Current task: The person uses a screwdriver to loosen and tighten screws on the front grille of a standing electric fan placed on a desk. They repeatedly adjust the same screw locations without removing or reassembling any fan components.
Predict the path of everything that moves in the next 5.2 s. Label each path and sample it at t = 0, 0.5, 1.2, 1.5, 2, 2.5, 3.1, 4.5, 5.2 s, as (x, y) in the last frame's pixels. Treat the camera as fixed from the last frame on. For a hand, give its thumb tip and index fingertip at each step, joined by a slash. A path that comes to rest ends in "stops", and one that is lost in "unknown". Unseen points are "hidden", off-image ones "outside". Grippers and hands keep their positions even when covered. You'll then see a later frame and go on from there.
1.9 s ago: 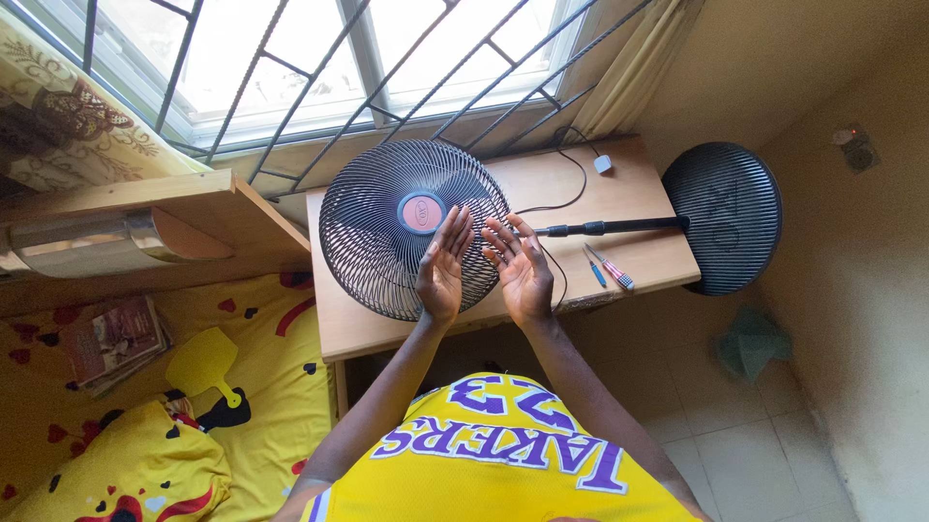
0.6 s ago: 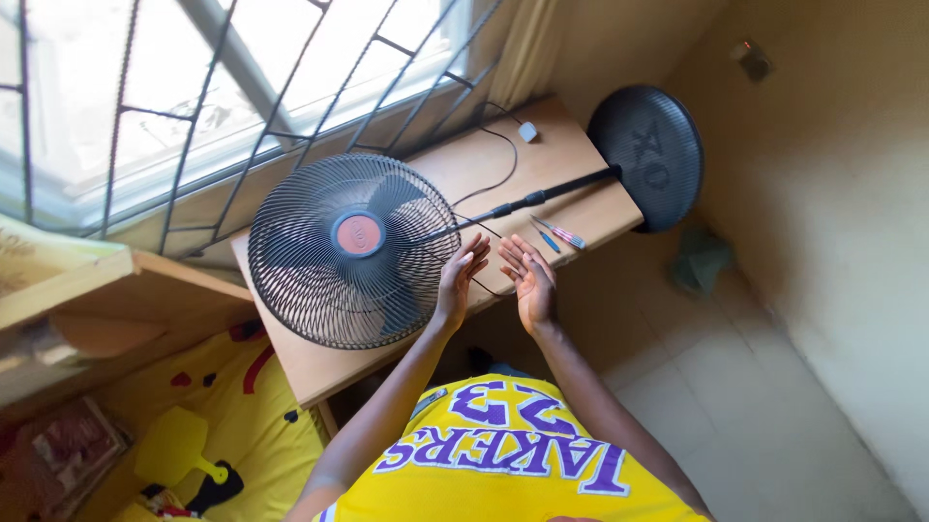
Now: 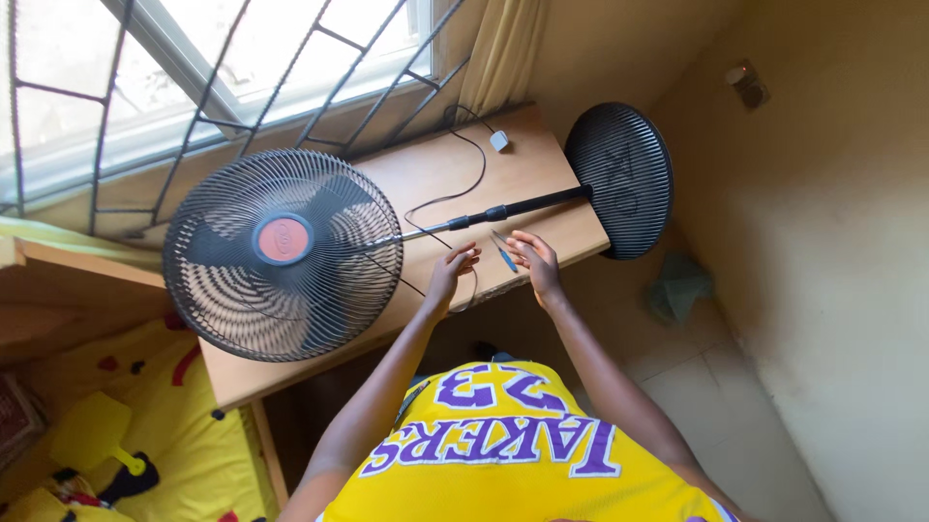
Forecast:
red and white handled screwdriver: (507, 246) (507, 246) (531, 189) (531, 183) (426, 241) (398, 248) (405, 257) (393, 255) (395, 253)
left hand: (467, 252)/(474, 244) (489, 241)/(493, 244) (449, 271)/(456, 269) (433, 291)/(441, 288) (391, 308)/(375, 313) (396, 278)/(401, 275) stops
right hand: (518, 241)/(514, 232) (519, 238)/(526, 206) (534, 197)/(538, 181) (534, 189)/(541, 179) (441, 240)/(437, 232) (401, 248)/(404, 240) (410, 266)/(402, 254) (393, 264)/(392, 247) (404, 261)/(390, 254)

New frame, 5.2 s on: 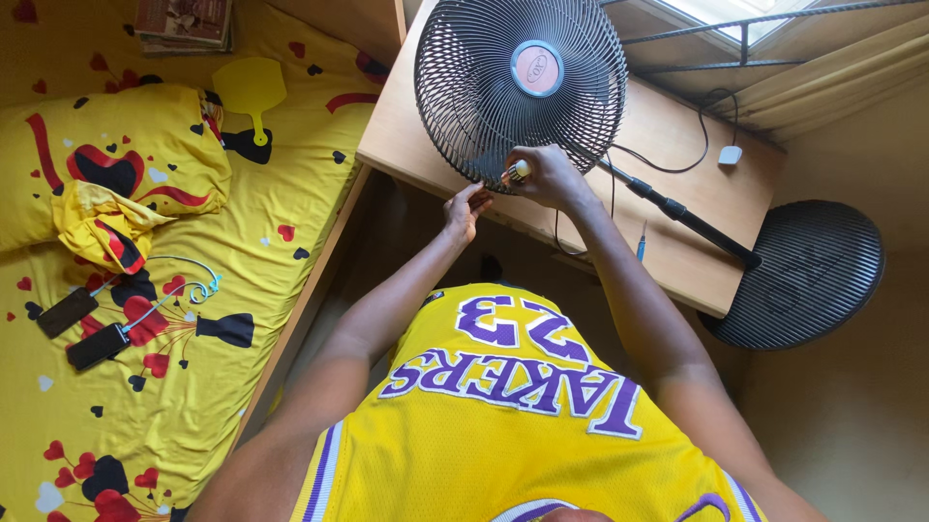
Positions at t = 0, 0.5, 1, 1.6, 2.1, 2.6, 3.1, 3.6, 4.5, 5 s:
red and white handled screwdriver: (512, 174) (511, 171) (506, 176) (504, 176) (503, 175) (501, 178) (504, 169) (499, 171) stops
left hand: (478, 182)/(481, 185) (478, 180)/(480, 184) (477, 179)/(478, 183) (488, 193)/(487, 187) (498, 187)/(488, 186) (483, 179)/(487, 179) (493, 152)/(492, 154) stops
right hand: (508, 186)/(506, 168) (496, 173)/(518, 164) (504, 179)/(505, 170) (499, 164)/(517, 156) (501, 180)/(504, 161) (496, 172)/(509, 160) (502, 168)/(511, 149) (496, 172)/(503, 155) (489, 160)/(504, 145) (492, 157)/(504, 151)

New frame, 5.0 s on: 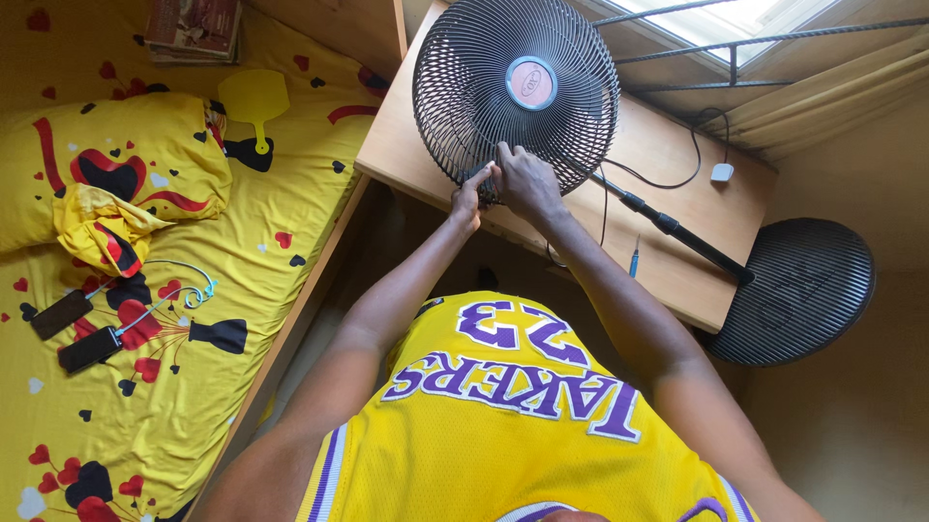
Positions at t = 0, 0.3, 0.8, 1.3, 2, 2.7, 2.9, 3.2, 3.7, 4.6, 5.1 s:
left hand: (487, 169)/(490, 170) (489, 169)/(491, 170) (485, 170)/(488, 167) (484, 171)/(485, 175) (463, 166)/(480, 165) (466, 166)/(479, 167) (470, 167)/(477, 169) stops
right hand: (491, 168)/(503, 162) (488, 174)/(501, 146) (486, 171)/(502, 161) (484, 171)/(493, 147) (475, 179)/(486, 156) (473, 168)/(485, 155) (474, 172)/(488, 136) (476, 171)/(486, 146) (469, 170)/(492, 151) (481, 175)/(487, 145) (473, 171)/(482, 145)

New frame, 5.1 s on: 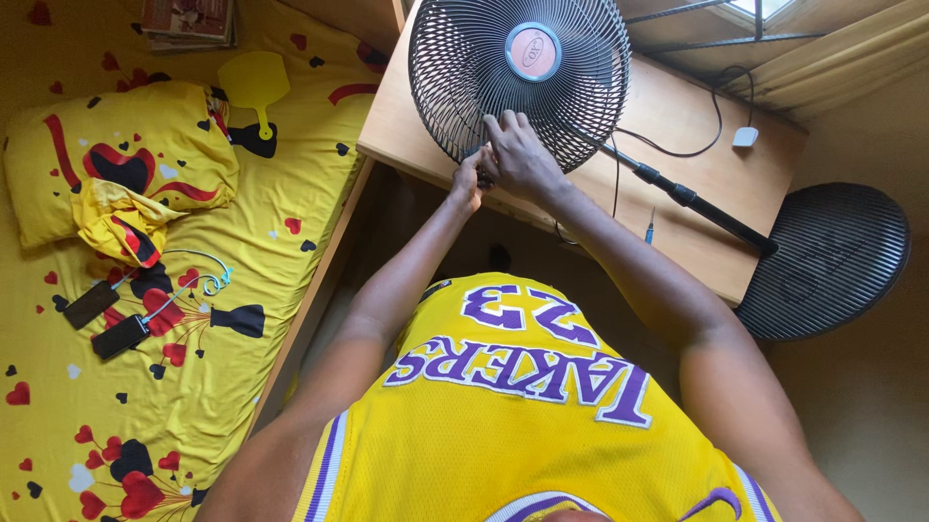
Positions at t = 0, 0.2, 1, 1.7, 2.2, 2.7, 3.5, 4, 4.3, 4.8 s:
left hand: (485, 146)/(493, 149) (486, 148)/(491, 146) (489, 143)/(494, 143) (490, 143)/(496, 144) (489, 142)/(495, 145) (488, 142)/(493, 145) (470, 153)/(482, 157) (476, 173)/(482, 168) stops
right hand: (483, 150)/(491, 122) (488, 146)/(500, 133) (485, 151)/(492, 134) (494, 157)/(495, 130) (492, 150)/(505, 133) (498, 158)/(488, 130) (498, 162)/(501, 145) stops

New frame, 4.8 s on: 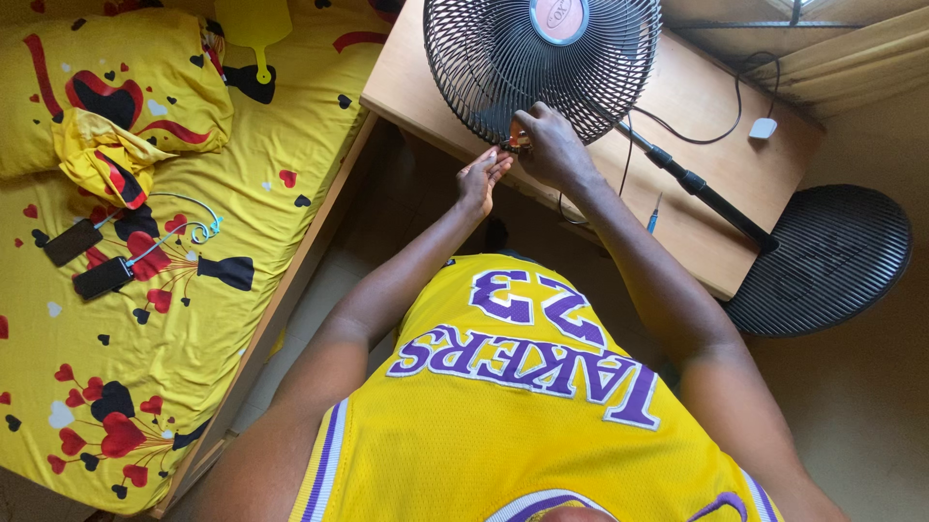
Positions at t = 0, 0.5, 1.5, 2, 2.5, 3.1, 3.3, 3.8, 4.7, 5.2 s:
red and white handled screwdriver: (517, 138) (519, 135) (580, 137) (574, 153) (533, 183) (549, 163) (542, 140) (547, 132) (556, 112) (557, 109)
left hand: (493, 153)/(499, 145) (489, 152)/(499, 144) (495, 146)/(509, 142) (493, 152)/(490, 152) (515, 160)/(529, 169) (492, 151)/(495, 148) (492, 144)/(498, 141) (513, 108)/(517, 107) (527, 94)/(529, 110) (528, 94)/(528, 112)
right hand: (519, 150)/(516, 127) (519, 142)/(524, 130) (591, 140)/(600, 129) (585, 154)/(594, 146) (537, 198)/(544, 193) (550, 172)/(557, 160) (542, 148)/(549, 136) (546, 139)/(548, 127) (561, 117)/(553, 105) (561, 111)/(556, 97)

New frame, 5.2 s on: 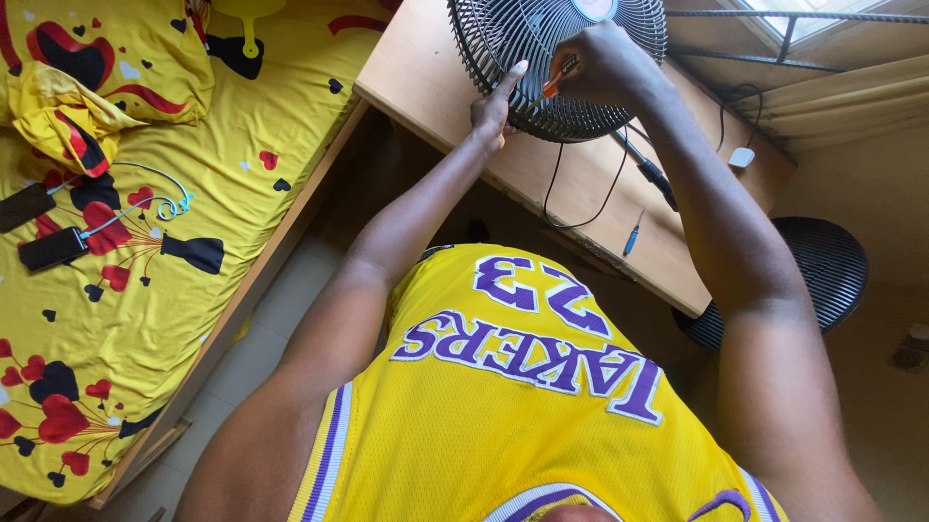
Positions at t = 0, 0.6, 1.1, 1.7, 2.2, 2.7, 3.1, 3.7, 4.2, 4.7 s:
red and white handled screwdriver: (555, 81) (560, 82) (558, 84) (549, 95) (559, 93) (561, 96) (562, 95) (546, 92) (547, 93) (536, 97)
right hand: (559, 85)/(554, 69) (565, 83)/(562, 67) (563, 85)/(561, 70) (547, 89)/(576, 85) (559, 92)/(579, 85) (558, 92)/(590, 96) (558, 89)/(586, 83) (530, 95)/(543, 74) (524, 110)/(536, 74) (522, 91)/(549, 76)

